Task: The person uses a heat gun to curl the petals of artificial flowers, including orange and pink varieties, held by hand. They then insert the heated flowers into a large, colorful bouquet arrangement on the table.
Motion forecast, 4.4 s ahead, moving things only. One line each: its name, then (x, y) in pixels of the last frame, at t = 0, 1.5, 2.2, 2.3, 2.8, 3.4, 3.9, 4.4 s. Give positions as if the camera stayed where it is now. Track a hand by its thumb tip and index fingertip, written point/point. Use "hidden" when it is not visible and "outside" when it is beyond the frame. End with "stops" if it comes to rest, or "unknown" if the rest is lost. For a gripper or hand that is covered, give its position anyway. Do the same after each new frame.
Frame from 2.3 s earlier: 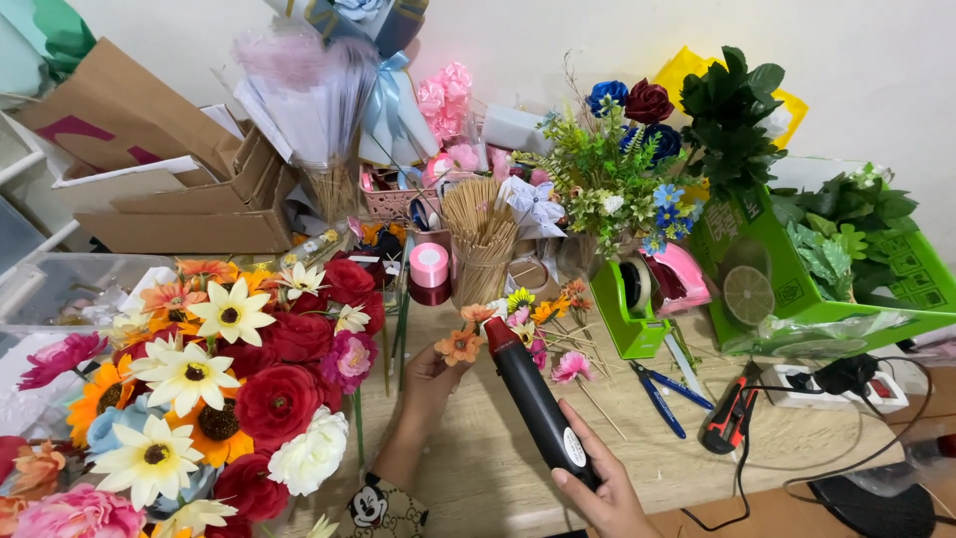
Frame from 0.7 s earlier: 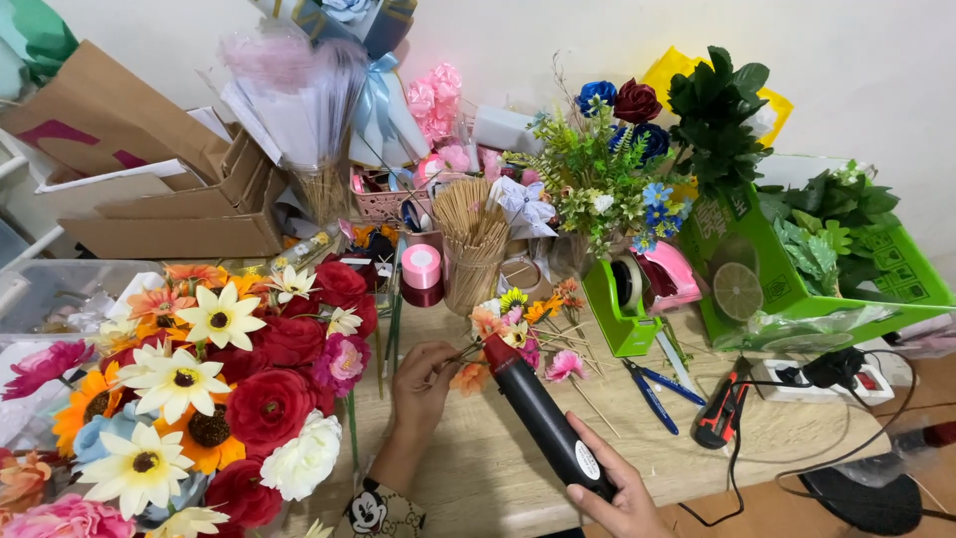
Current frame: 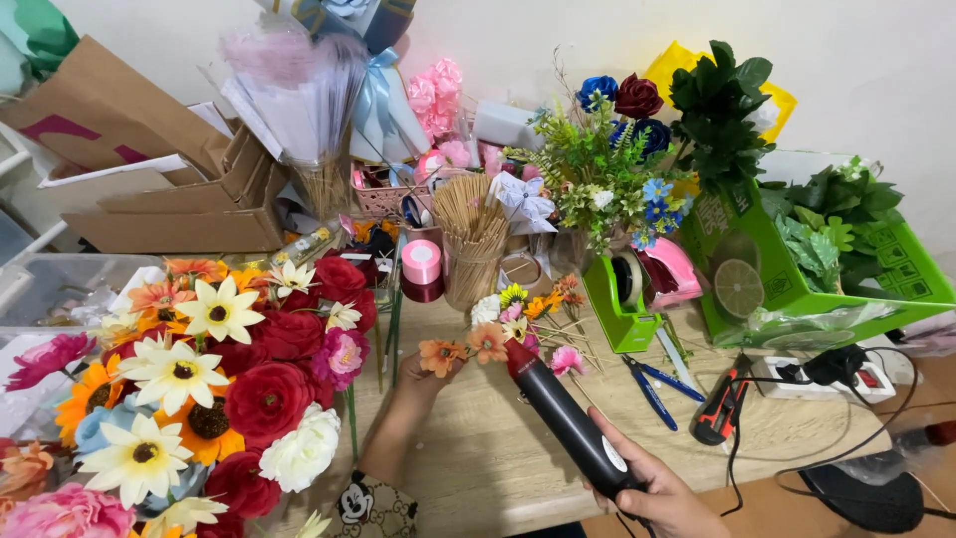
black heat gun with red nozzle: (571, 423) (501, 385) stops
peach-orange two-blossom flower sprig: (463, 351) (473, 438) (487, 443) (484, 446) (472, 453) (474, 465) (532, 449) (506, 443)
left hand: (460, 363)/(461, 358) (443, 443)/(432, 400) (484, 472)/(472, 440) (478, 471)/(472, 447) (474, 484)/(459, 447) (458, 495)/(443, 471) (462, 515)/(433, 465) (425, 491)/(429, 479)
right hand: (615, 499)/(595, 414) (489, 444)/(482, 406) (495, 458)/(497, 419) (495, 461)/(496, 421) (487, 462)/(483, 425) (469, 489)/(456, 458) (479, 478)/(474, 470) (514, 412)/(485, 402)

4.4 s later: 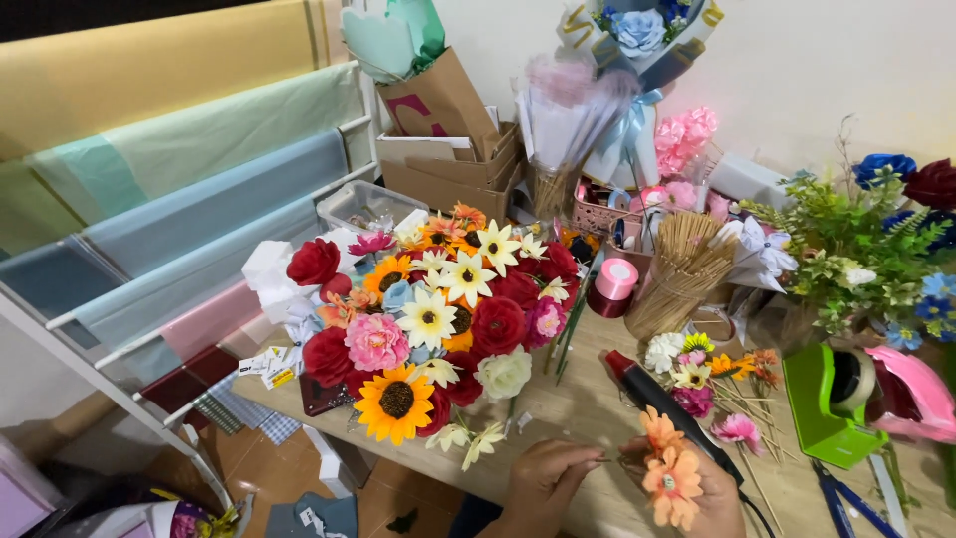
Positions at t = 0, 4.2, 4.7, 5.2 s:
peach-orange two-blossom flower sprig: (668, 469) (402, 269) (396, 276) (396, 276)
left hand: (594, 461)/(602, 453) (378, 286)/(409, 254) (301, 282)/(313, 256) unknown

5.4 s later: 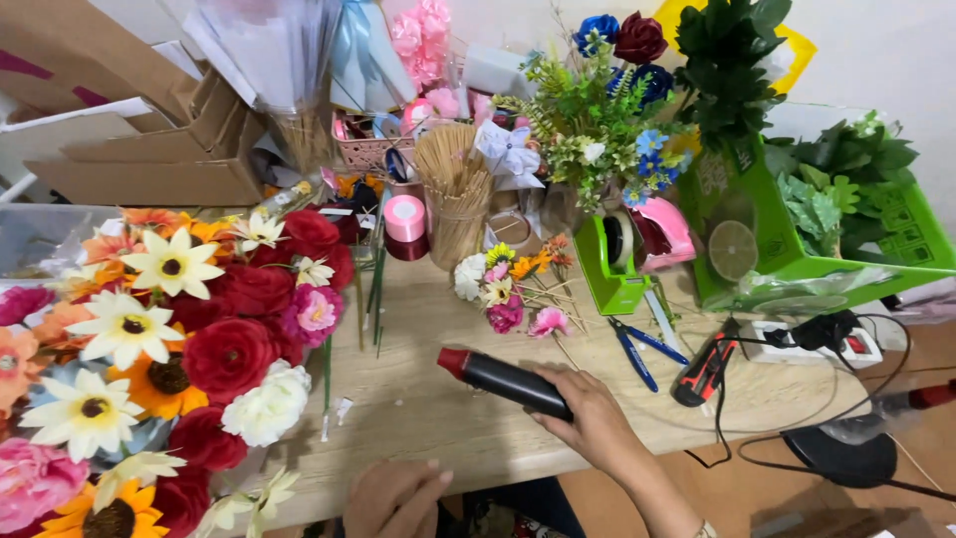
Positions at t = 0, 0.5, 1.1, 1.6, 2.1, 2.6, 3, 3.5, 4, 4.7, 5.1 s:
black heat gun with red nozzle: (511, 384) (661, 387) (646, 388) (560, 365) (552, 362) stops
pink flower on wooden stick: (548, 321) (555, 325) (552, 338) (461, 355) (479, 397) (494, 408) (487, 422) (486, 412) (490, 416) (502, 435) (510, 416)
left hand: (428, 485)/(449, 473) (580, 361)/(561, 370) (539, 378)/(534, 380) (458, 393)/(458, 388) (489, 426)/(496, 407) (490, 428)/(495, 404) (486, 427)/(484, 396) (484, 429)/(480, 404) (511, 444)/(491, 384) (520, 458)/(513, 395) (512, 428)/(506, 383)
right hand: (530, 419)/(527, 365) (649, 427)/(661, 406) (645, 435)/(658, 401) (578, 405)/(582, 359) (483, 444)/(473, 374) (480, 435)/(475, 393) (480, 459)/(471, 391) (487, 449)/(490, 371) (499, 431)/(489, 431) (505, 434)/(496, 428) (511, 424)/(506, 417)

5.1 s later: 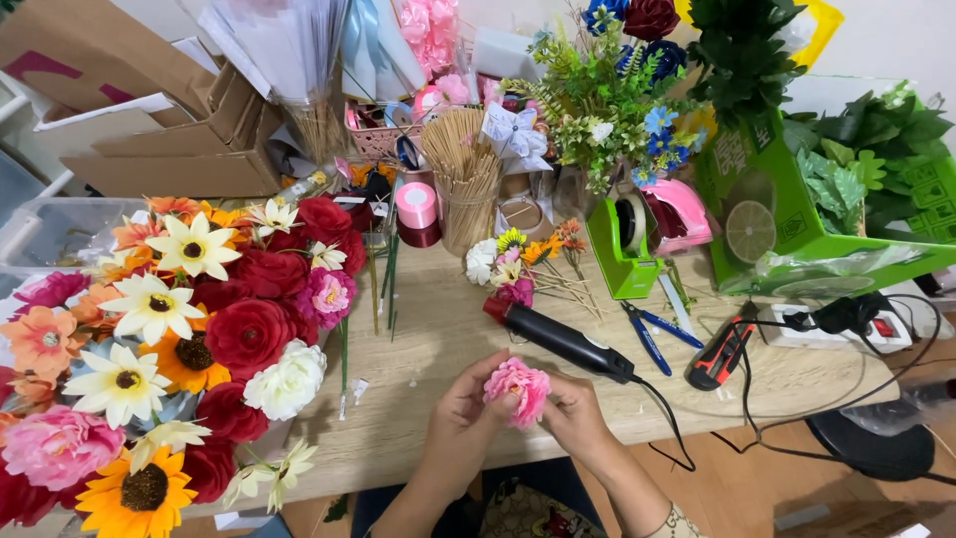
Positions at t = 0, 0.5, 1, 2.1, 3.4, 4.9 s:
black heat gun with red nozzle: (559, 338) (559, 338) (551, 335) (536, 374) (540, 371) (553, 375)
pink flower on wooden stick: (517, 390) (529, 395) (439, 339) (425, 278) (491, 271) (488, 284)
left hand: (515, 398)/(510, 356) (492, 406)/(501, 354) (456, 363)/(463, 354) (439, 321)/(436, 305) (480, 327)/(478, 308) (454, 333)/(462, 316)
right hand: (518, 398)/(512, 391) (520, 403)/(522, 405) (555, 364)/(562, 321) (564, 421)/(548, 362) (554, 437)/(559, 363) (576, 442)/(577, 369)

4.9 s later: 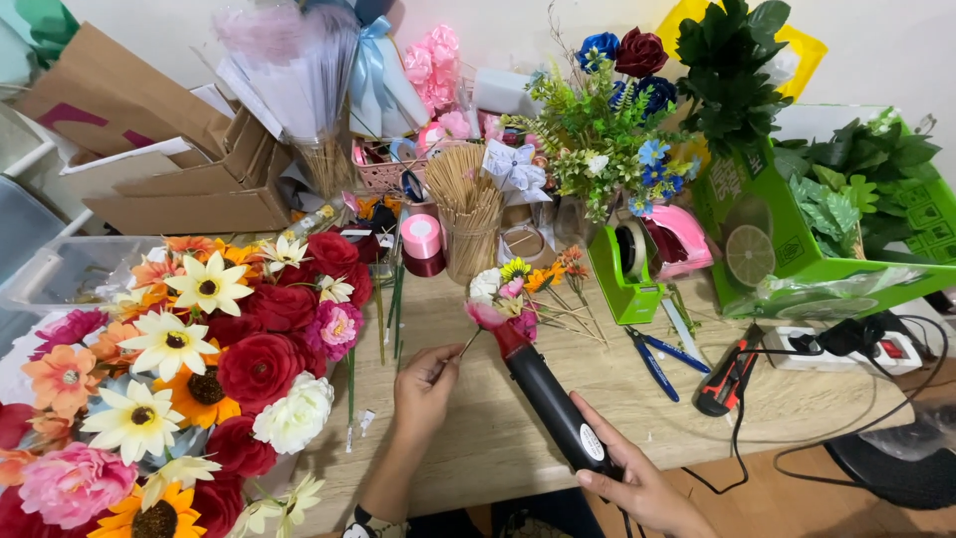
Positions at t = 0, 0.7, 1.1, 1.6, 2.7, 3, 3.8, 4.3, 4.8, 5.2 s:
black heat gun with red nozzle: (553, 403) (544, 412) (541, 408) (551, 403) (539, 415) (552, 399) (568, 408) (554, 418) (575, 419) (556, 397)
pink flower on wooden stick: (487, 314) (478, 318) (485, 309) (484, 313) (487, 314) (480, 320) (493, 337) (492, 331) (468, 329) (480, 348)
left hand: (455, 362)/(462, 345) (456, 359)/(461, 339) (464, 358)/(470, 339) (463, 361)/(470, 342) (461, 362)/(468, 342) (454, 368)/(463, 352) (448, 369)/(465, 355) (453, 373)/(468, 354) (431, 377)/(447, 355) (431, 396)/(451, 367)
right hand: (576, 472)/(576, 398) (572, 479)/(566, 406) (564, 475)/(563, 401) (572, 471)/(572, 397) (564, 477)/(561, 404) (572, 467)/(575, 396) (592, 468)/(587, 397) (584, 483)/(576, 409) (606, 488)/(596, 413) (585, 469)/(581, 396)

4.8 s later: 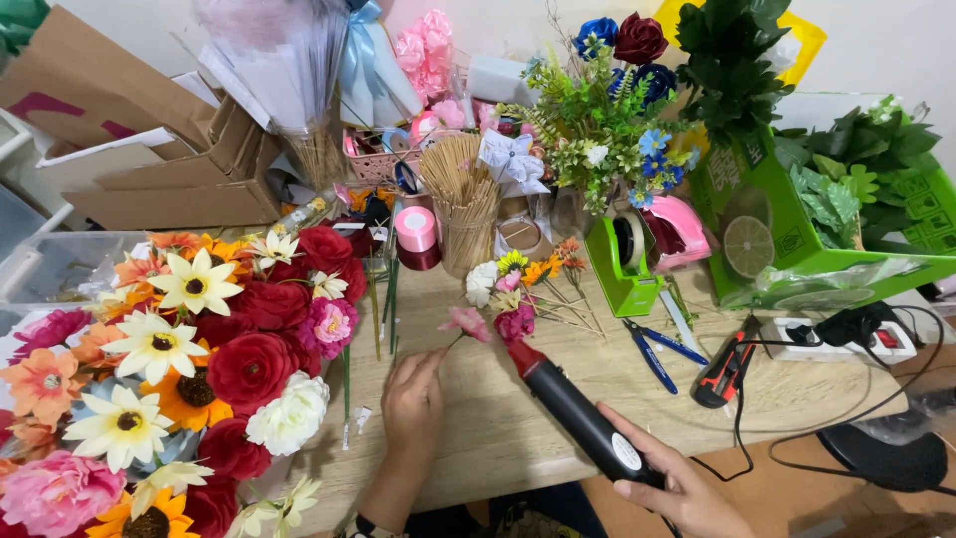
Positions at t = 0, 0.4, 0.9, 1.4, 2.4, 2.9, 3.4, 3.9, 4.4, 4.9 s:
black heat gun with red nozzle: (578, 414) (559, 391) (558, 408) (561, 408) (589, 413) (567, 435) (582, 415) (593, 445) (587, 449) (584, 428)
pink flower on wooden stick: (468, 323) (480, 342) (475, 337) (477, 327) (473, 355) (482, 372) (472, 377) (476, 376) (476, 382) (480, 396)
left hand: (431, 372)/(447, 349) (430, 391)/(451, 362) (438, 387)/(452, 362) (444, 366)/(447, 349) (447, 376)/(451, 366) (453, 381)/(459, 376) (451, 383)/(462, 383) (450, 380)/(458, 379) (448, 384)/(455, 380) (456, 394)/(462, 389)
right hand: (610, 483)/(599, 407) (589, 464)/(584, 390) (583, 469)/(577, 396) (591, 472)/(582, 398) (623, 476)/(612, 408) (612, 491)/(589, 423) (625, 473)/(602, 409) (648, 497)/(615, 433) (648, 503)/(610, 438) (638, 483)/(605, 422)

